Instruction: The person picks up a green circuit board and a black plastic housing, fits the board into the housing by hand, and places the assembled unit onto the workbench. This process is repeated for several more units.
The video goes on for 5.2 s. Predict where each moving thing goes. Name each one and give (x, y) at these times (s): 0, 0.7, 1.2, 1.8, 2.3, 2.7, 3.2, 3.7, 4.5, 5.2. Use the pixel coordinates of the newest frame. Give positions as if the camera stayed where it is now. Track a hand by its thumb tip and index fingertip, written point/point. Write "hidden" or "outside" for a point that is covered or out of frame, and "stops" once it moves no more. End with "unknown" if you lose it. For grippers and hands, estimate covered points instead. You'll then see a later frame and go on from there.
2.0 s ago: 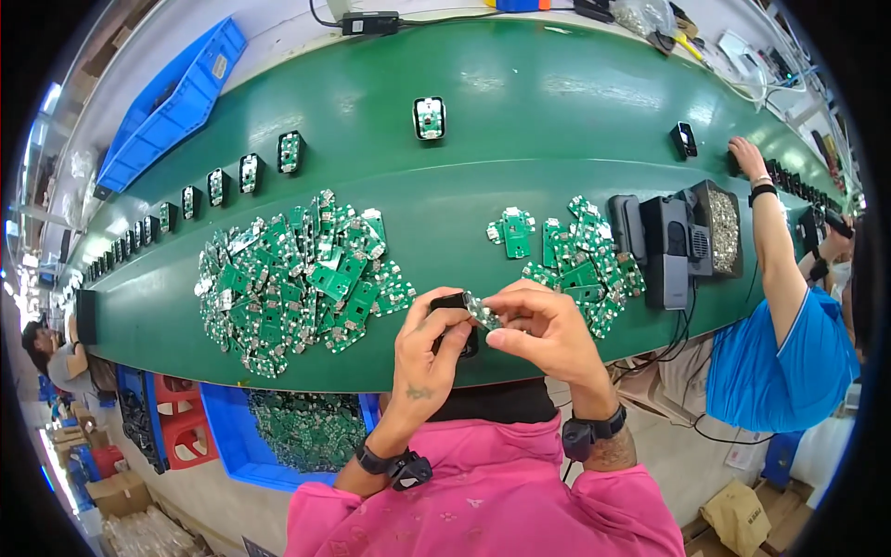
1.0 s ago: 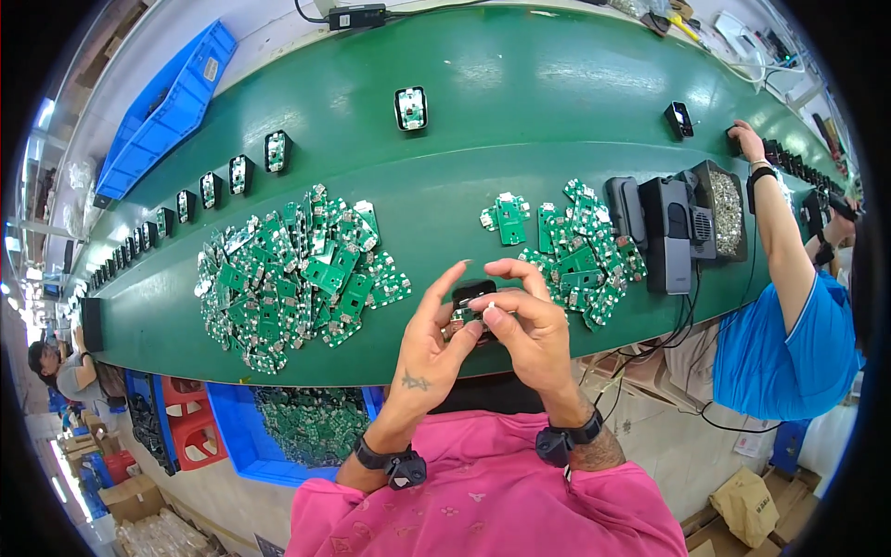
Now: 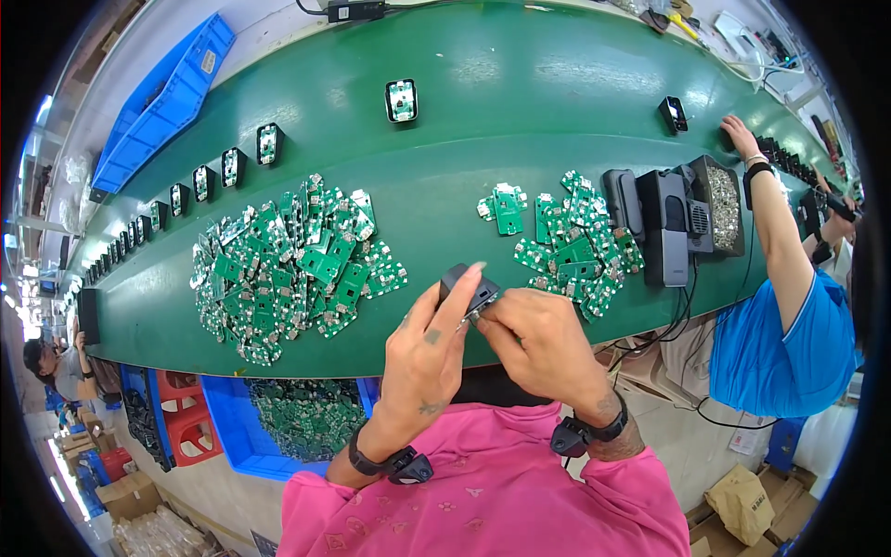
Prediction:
black plastic housing: (469, 290) (456, 298) (467, 295) (464, 303) (467, 301) (379, 220) (318, 131) (300, 131) stops
green circuit board: (477, 312) (464, 311) (469, 323) (464, 306) (466, 306) (381, 219) (317, 130) (299, 129) stops
black plastic housing: (672, 116) (672, 116) (672, 116) (672, 116) (672, 116) (672, 116) (672, 116) (612, 169) (472, 286) (447, 270)
green circuit board: (508, 210) (508, 210) (508, 210) (508, 210) (508, 210) (508, 210) (508, 210) (508, 210) (508, 210) (487, 293)
left hand: (462, 322)/(471, 265) (458, 324)/(451, 273) (453, 317)/(461, 275) (455, 315)/(453, 274) (448, 298)/(450, 272) (366, 270)/(349, 241) (420, 318)/(420, 309) (417, 321)/(419, 316) (471, 320)/(461, 278) (459, 303)/(463, 294)
right hand: (484, 324)/(489, 320) (483, 313)/(488, 314) (482, 322)/(495, 328) (477, 310)/(492, 319) (467, 299)/(459, 262) (382, 208)/(368, 184) (326, 127)/(329, 124) (633, 102)/(649, 94) (485, 294)/(507, 255) (514, 291)/(496, 277)

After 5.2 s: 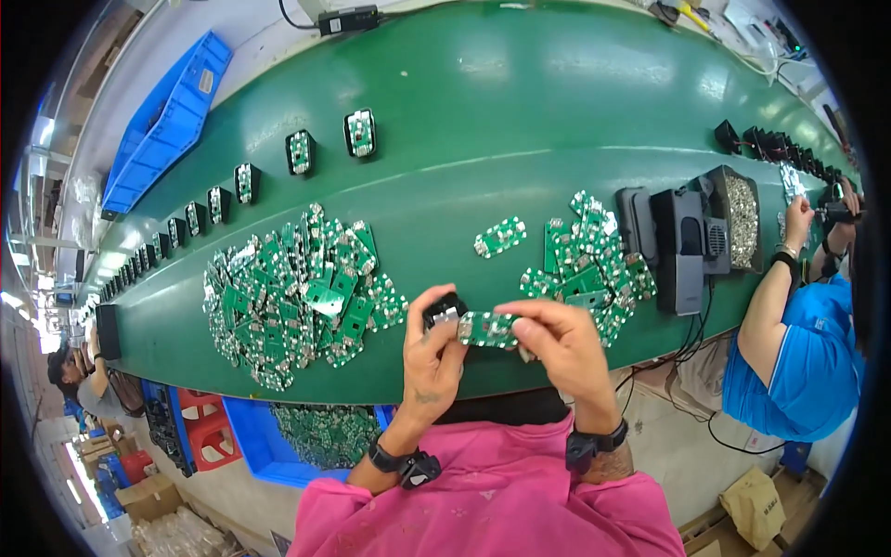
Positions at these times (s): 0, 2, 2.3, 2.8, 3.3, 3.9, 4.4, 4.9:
black plastic housing: (444, 315) (483, 314) (487, 315) (488, 314) (497, 309) (505, 315) (468, 332) (468, 333)
green circuit board: (489, 330) (471, 350) (472, 353) (465, 339) (466, 348) (468, 356) (452, 343) (453, 343)
left hand: (463, 334)/(467, 325) (473, 362)/(466, 311) (465, 368)/(475, 323) (471, 353)/(452, 298) (471, 355)/(456, 298) (452, 355)/(457, 310) (448, 351)/(437, 310) (448, 343)/(446, 313)
right hand: (517, 325)/(499, 310) (492, 358)/(496, 355) (490, 363)/(491, 361) (490, 329)/(491, 325) (493, 344)/(494, 352) (484, 365)/(494, 374) (471, 347)/(495, 369) (467, 347)/(462, 303)

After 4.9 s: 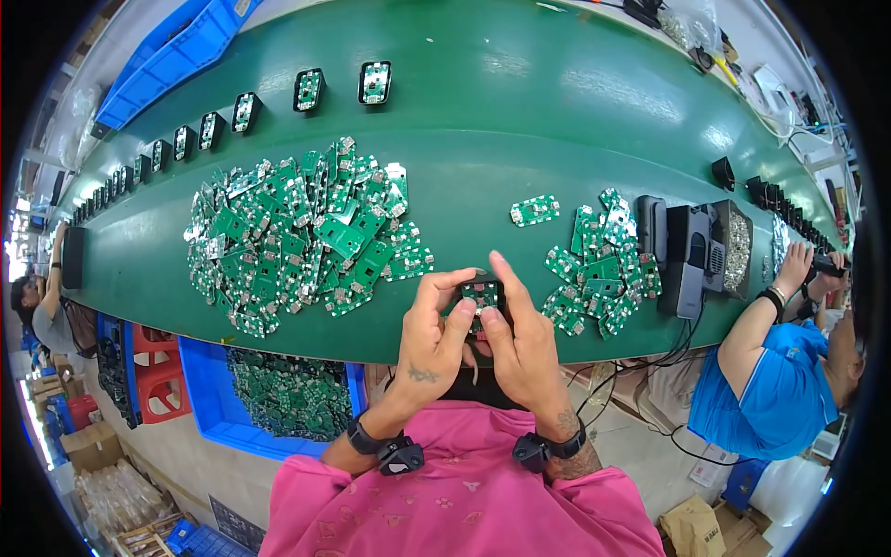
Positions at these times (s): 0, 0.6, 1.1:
black plastic housing: (479, 302) (420, 257) (426, 91)
green circuit board: (479, 304) (420, 257) (426, 90)
left hand: (469, 305)/(468, 275) (410, 258)/(399, 226) (456, 324)/(454, 312)
right hand: (488, 312)/(490, 266) (441, 252)/(426, 214) (423, 84)/(433, 77)

